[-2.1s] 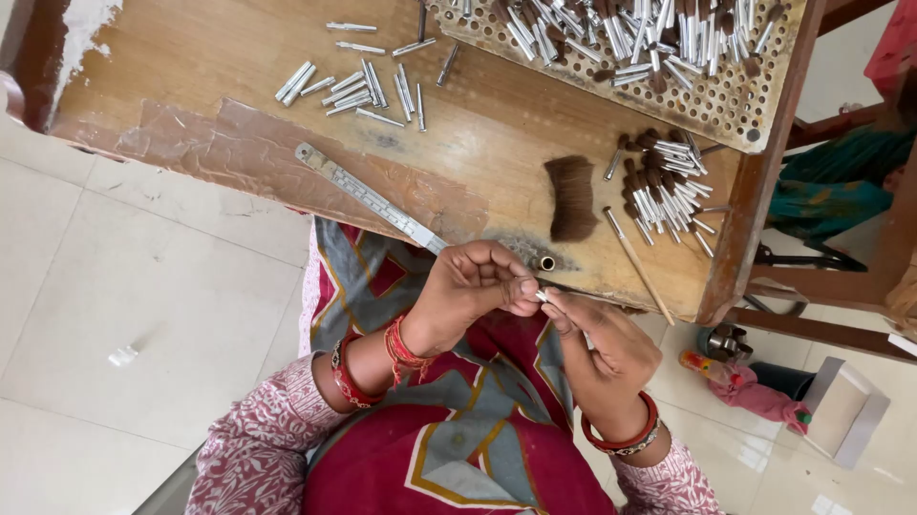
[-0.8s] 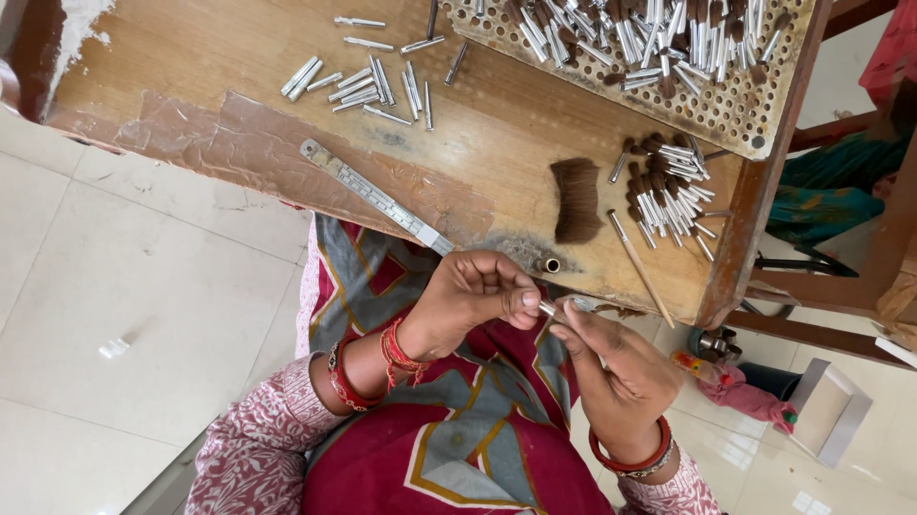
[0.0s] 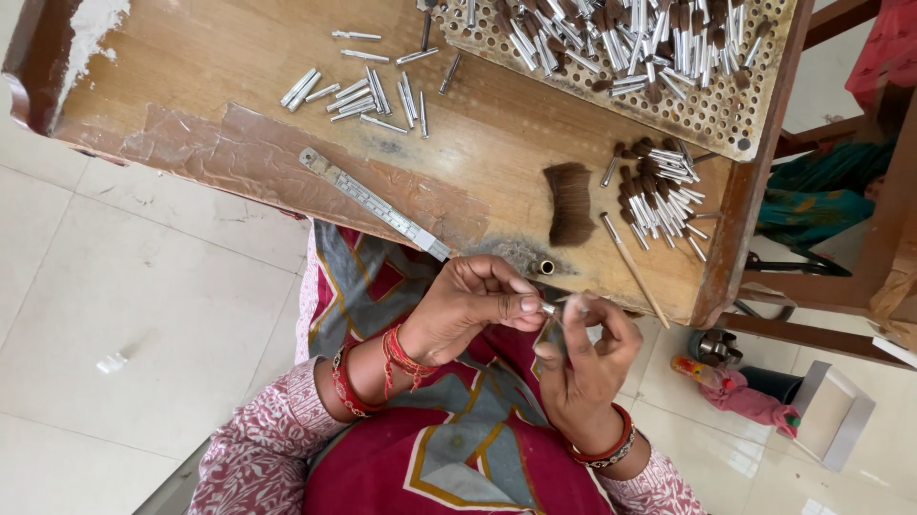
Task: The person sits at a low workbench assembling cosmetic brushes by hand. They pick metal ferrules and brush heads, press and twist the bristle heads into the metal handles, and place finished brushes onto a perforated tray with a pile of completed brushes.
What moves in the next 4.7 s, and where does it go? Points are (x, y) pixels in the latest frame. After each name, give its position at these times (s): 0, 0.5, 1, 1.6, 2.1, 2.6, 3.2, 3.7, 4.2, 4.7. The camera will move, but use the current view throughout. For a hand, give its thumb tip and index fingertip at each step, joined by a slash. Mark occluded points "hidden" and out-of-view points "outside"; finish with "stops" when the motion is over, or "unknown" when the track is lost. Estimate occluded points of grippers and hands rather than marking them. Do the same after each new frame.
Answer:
silver ferrule with brown bristles: (549, 308) (544, 300) (507, 243) (516, 254) (528, 257) (547, 299) (545, 298) (539, 295) (457, 277) (445, 270)
wooden stick with metal tip: (635, 269) (635, 269) (626, 283) (573, 321) (632, 276) (638, 271) stops
left hand: (520, 299)/(523, 291) (535, 308)/(547, 292) (502, 247)/(515, 235) (511, 260)/(519, 248) (519, 272)/(525, 252) (534, 313)/(535, 298) (529, 315)/(532, 298) (505, 341)/(515, 332) (406, 270)/(403, 234) (394, 273)/(405, 240)
right hand: (543, 337)/(571, 300) (552, 316)/(563, 305) (624, 283)/(631, 263) (564, 318)/(560, 295) (632, 280)/(637, 260) (546, 305)/(548, 290) (546, 300)/(548, 292) (538, 306)/(539, 301) (463, 289)/(461, 271) (456, 286)/(452, 269)

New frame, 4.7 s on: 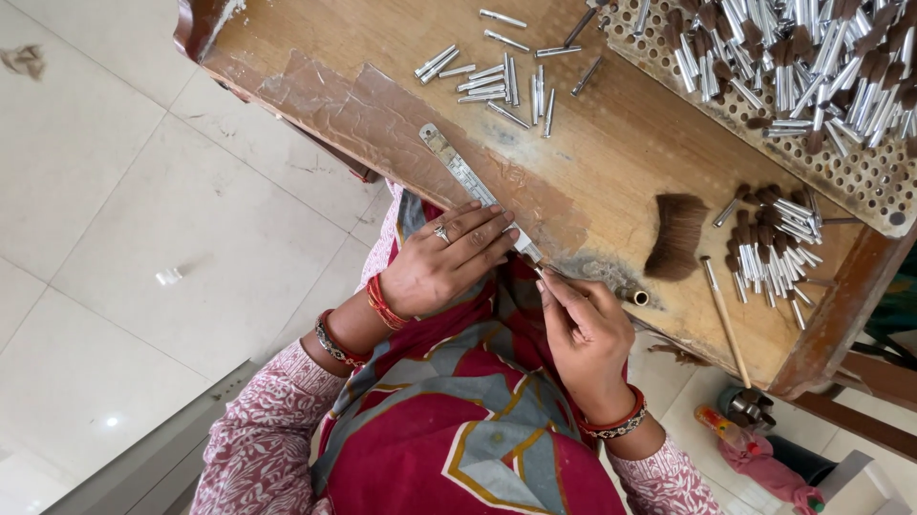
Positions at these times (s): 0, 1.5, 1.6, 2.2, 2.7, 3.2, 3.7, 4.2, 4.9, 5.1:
small brass mould cup: (640, 298) (640, 298) (651, 284) (658, 202) stops
left hand: (489, 262)/(512, 232) (685, 318)/(699, 253) (661, 315)/(673, 275) (693, 334)/(714, 243) (699, 294)/(693, 211) (680, 244)/(716, 219) (677, 271)/(750, 208) (677, 281)/(741, 217) (686, 264)/(766, 189) (673, 270)/(756, 200)
right hand: (546, 289)/(549, 272) (786, 343)/(777, 257) (770, 340)/(766, 253) (777, 349)/(777, 246) (778, 362)/(778, 255) (713, 317)/(696, 281) (679, 309)/(687, 289) (676, 304)/(686, 297) (681, 303)/(690, 288) (679, 312)/(681, 295)

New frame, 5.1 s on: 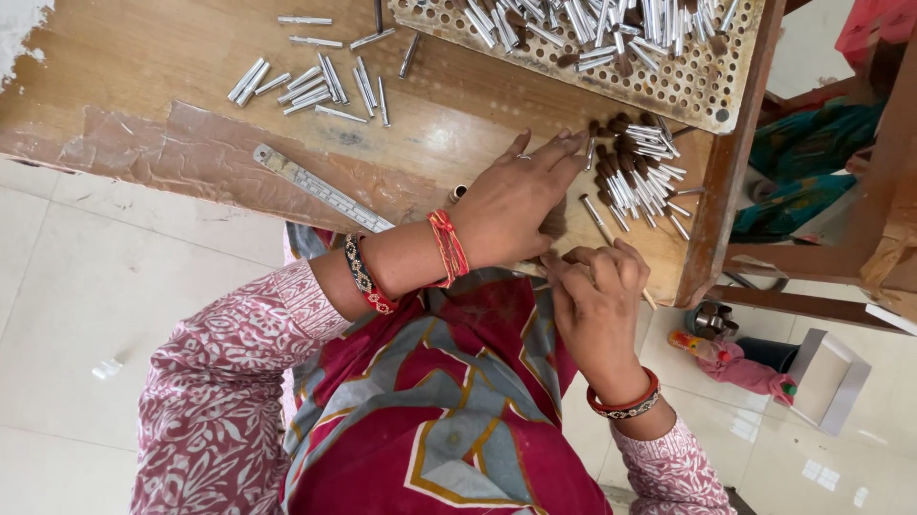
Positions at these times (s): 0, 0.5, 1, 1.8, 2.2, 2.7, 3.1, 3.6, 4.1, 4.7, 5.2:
small brass mould cup: (458, 192) (458, 192) (458, 192) (458, 192) (458, 192) (461, 214) (505, 272) (507, 286) (507, 294) (500, 292) (509, 279)
small tuft of brown bristles: (536, 258) (532, 264) (532, 275) (530, 295) (526, 300) (524, 287) (523, 277) (520, 288) (529, 289) (528, 285) hidden
left hand: (541, 237)/(583, 152) (540, 226)/(583, 154) (542, 233)/(562, 169) (517, 299)/(515, 293) (519, 304)/(524, 310) (460, 226)/(460, 203) (491, 281)/(495, 262) (491, 296)/(503, 275) (499, 304)/(508, 252) (486, 304)/(500, 234) (360, 148)/(354, 135)
right hand: (556, 275)/(550, 260) (543, 278)/(546, 268) (545, 281)/(538, 265) (527, 315)/(536, 292) (531, 312)/(531, 294) (535, 287)/(537, 278) (534, 282)/(532, 271) (514, 298)/(522, 266) (516, 316)/(527, 272) (511, 314)/(540, 256) (516, 277)/(526, 260)

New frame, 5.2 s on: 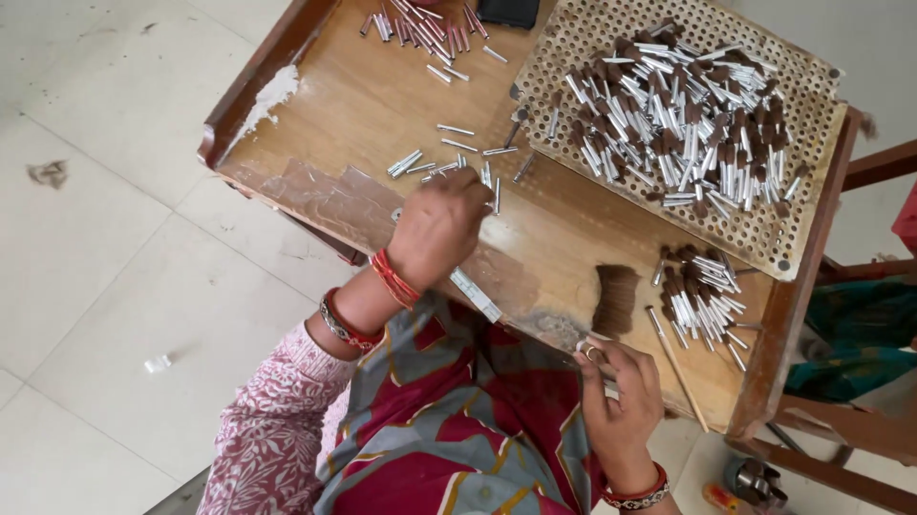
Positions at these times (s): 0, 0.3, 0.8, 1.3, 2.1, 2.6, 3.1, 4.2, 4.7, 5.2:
silver metal ferrule: (479, 192) (479, 192) (495, 220) (492, 207) stops
small tuft of brown bristles: hidden hidden hidden hidden hidden hidden hidden (592, 381) (571, 386) (559, 386)
left hand: (489, 214)/(487, 204) (451, 202)/(455, 202) (473, 225)/(480, 216) (478, 228)/(495, 197) (577, 355)/(570, 329) (569, 349)/(574, 332) (573, 352)/(576, 337) (576, 375)/(579, 378) (559, 382)/(558, 383) (554, 394)/(547, 391)
right hand: (585, 355)/(599, 342) (581, 360)/(589, 342) (576, 360)/(583, 343) (577, 358)/(585, 342) (583, 360)/(586, 334) (579, 361)/(596, 334) (586, 348)/(590, 334) (610, 386)/(611, 375) (564, 409)/(578, 373) (560, 400)/(564, 375)

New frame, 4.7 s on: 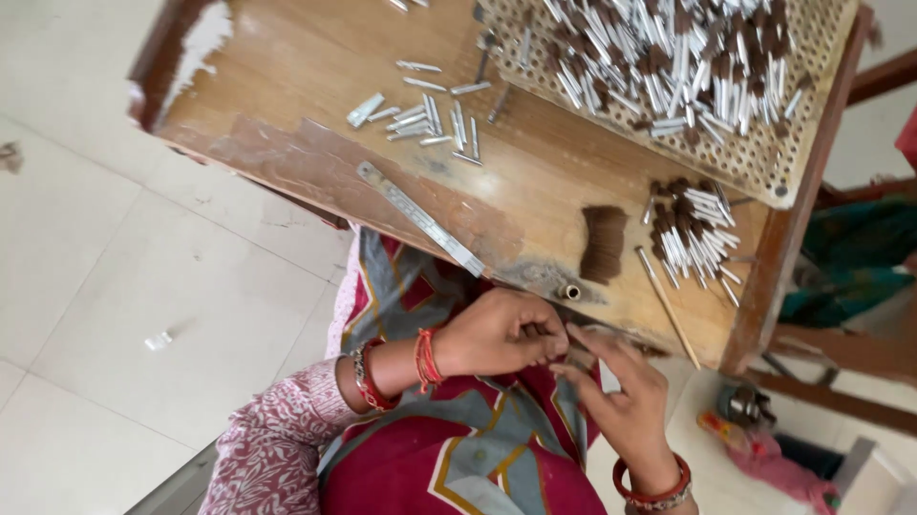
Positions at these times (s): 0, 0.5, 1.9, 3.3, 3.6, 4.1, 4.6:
silver metal ferrule: (467, 157) (467, 157) (565, 301) (594, 327) (593, 331) (589, 324) (597, 335)
small tuft of brown bristles: (569, 348) (556, 349) hidden hidden hidden (604, 342) hidden
left hand: (556, 345)/(556, 346) (551, 358)/(545, 355) (563, 306)/(577, 287) (573, 315)/(574, 310) (573, 319)/(575, 314) (574, 322)/(576, 310) (575, 326)/(578, 318)
right hand: (564, 371)/(575, 334) (559, 363)/(561, 338) (602, 332)/(602, 320) (603, 339)/(609, 318) (600, 345)/(608, 320) (600, 357)/(623, 321) (605, 354)/(613, 330)

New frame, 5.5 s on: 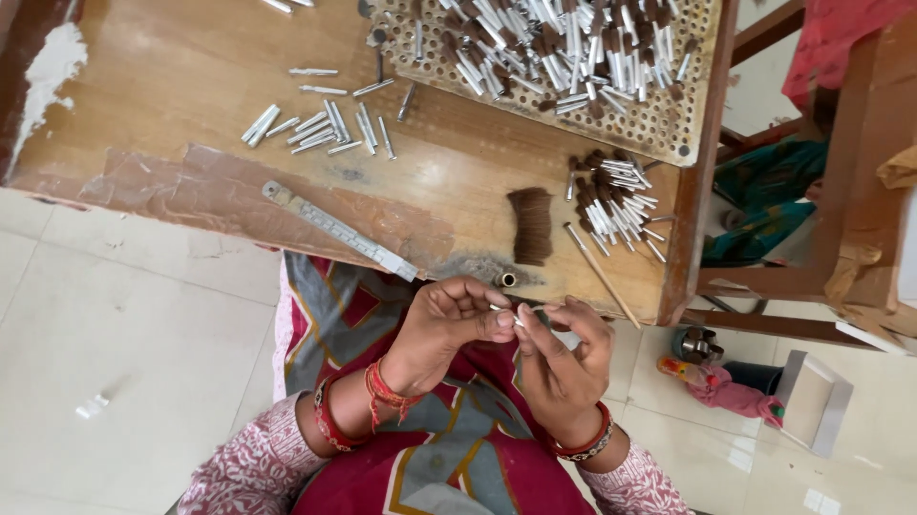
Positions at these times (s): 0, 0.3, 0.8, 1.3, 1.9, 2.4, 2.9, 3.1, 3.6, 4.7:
wooden stick with metal tip: (602, 273) (602, 273) (550, 322) (544, 326) (597, 277) stops
silver metal ferrule: (509, 315) (495, 288) (473, 255) (490, 269) (510, 292) (514, 303) (514, 301) (505, 302) (454, 303) (433, 284)
small tuft of brown bristles: hidden hidden hidden (479, 256) hidden hidden hidden hidden (442, 296) (419, 277)
left hand: (500, 317)/(503, 305) (490, 294)/(496, 282) (466, 261)/(469, 252) (483, 279)/(481, 268) (506, 309)/(500, 288) (505, 319)/(497, 304) (503, 320)/(500, 302) (495, 324)/(487, 296) (397, 314)/(401, 290) (381, 289)/(377, 260)
right hand: (517, 327)/(524, 307) (565, 295)/(578, 277) (542, 313)/(539, 297) (533, 319)/(526, 297) (553, 290)/(558, 275) (516, 309)/(520, 298) (519, 306)/(520, 297) (506, 315)/(509, 301) (461, 317)/(461, 298) (452, 298)/(444, 278)

